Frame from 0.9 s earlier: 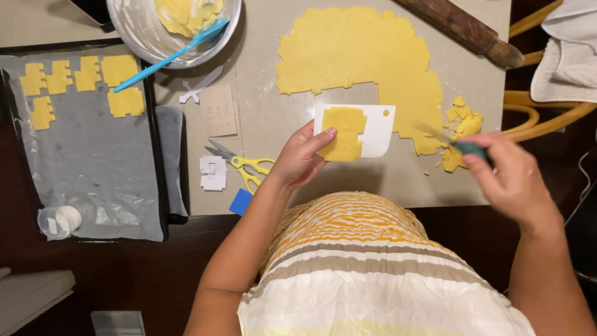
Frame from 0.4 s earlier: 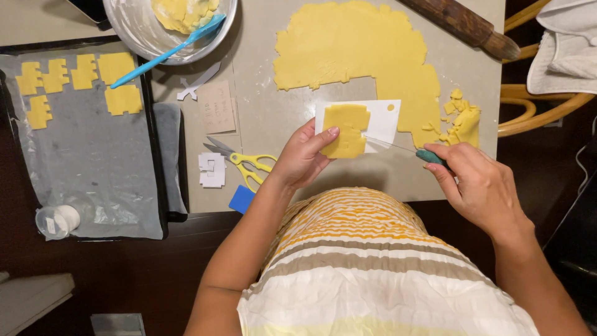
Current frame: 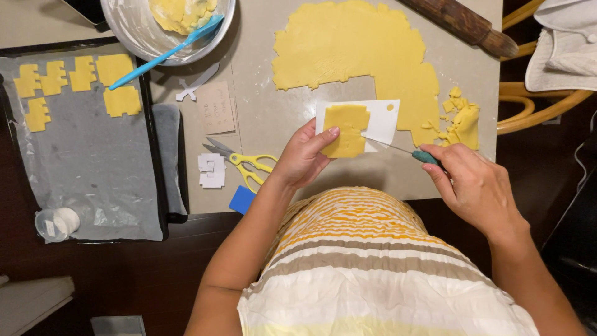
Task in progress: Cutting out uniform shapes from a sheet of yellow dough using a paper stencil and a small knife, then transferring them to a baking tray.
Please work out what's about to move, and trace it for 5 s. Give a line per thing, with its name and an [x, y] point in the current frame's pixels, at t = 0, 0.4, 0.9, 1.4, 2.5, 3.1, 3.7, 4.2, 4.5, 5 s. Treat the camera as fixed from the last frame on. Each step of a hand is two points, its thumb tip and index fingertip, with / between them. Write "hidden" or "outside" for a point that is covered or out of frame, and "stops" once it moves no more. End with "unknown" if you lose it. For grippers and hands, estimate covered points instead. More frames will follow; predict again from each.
small knife with green handle: [410, 152] [419, 149] [439, 158] [432, 156] [408, 154] [415, 159] [414, 159] [449, 153] [457, 177] [448, 176]
white plastic dough scraper: [366, 126] [364, 127] [365, 134] [366, 137] [366, 143] [363, 140] [358, 133] [372, 158] [382, 166] [386, 170]
notched yellow dough piece: [344, 131] [344, 131] [349, 135] [351, 138] [349, 144] [346, 141] [342, 138] [357, 154] [367, 161] [372, 165]
left hand: [334, 130]/[344, 117] [334, 129]/[343, 118] [346, 135]/[350, 122] [348, 137]/[353, 125] [360, 146]/[353, 133] [360, 141]/[351, 122] [354, 138]/[347, 123] [360, 153]/[367, 134] [372, 164]/[383, 144] [377, 168]/[388, 151]
right hand: [426, 166]/[426, 149] [431, 162]/[433, 150] [448, 174]/[451, 165] [439, 170]/[443, 161] [424, 165]/[422, 150] [432, 171]/[430, 157] [430, 171]/[431, 156] [480, 145]/[452, 142] [477, 172]/[458, 158] [468, 173]/[454, 160]

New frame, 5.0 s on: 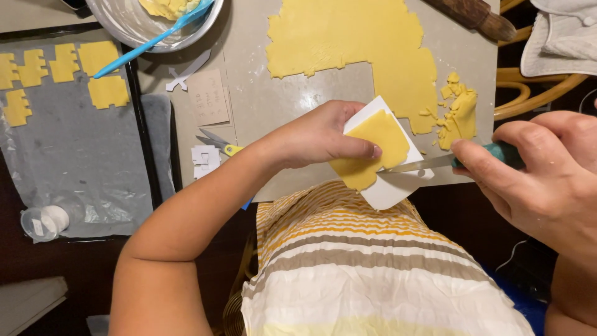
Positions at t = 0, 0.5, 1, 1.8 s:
small knife with green handle: [451, 161] [448, 159] [448, 158] [445, 148]
white plastic dough scraper: [385, 156] [385, 156] [386, 155] [361, 88]
notched yellow dough piece: [370, 150] [370, 150] [371, 150] [344, 101]
left hand: [376, 154]/[386, 135] [375, 153]/[384, 137] [377, 152]/[386, 136] [355, 110]/[347, 84]
right hand: [472, 157]/[458, 144] [469, 155]/[460, 140] [467, 156]/[460, 140] [445, 163]/[461, 149]

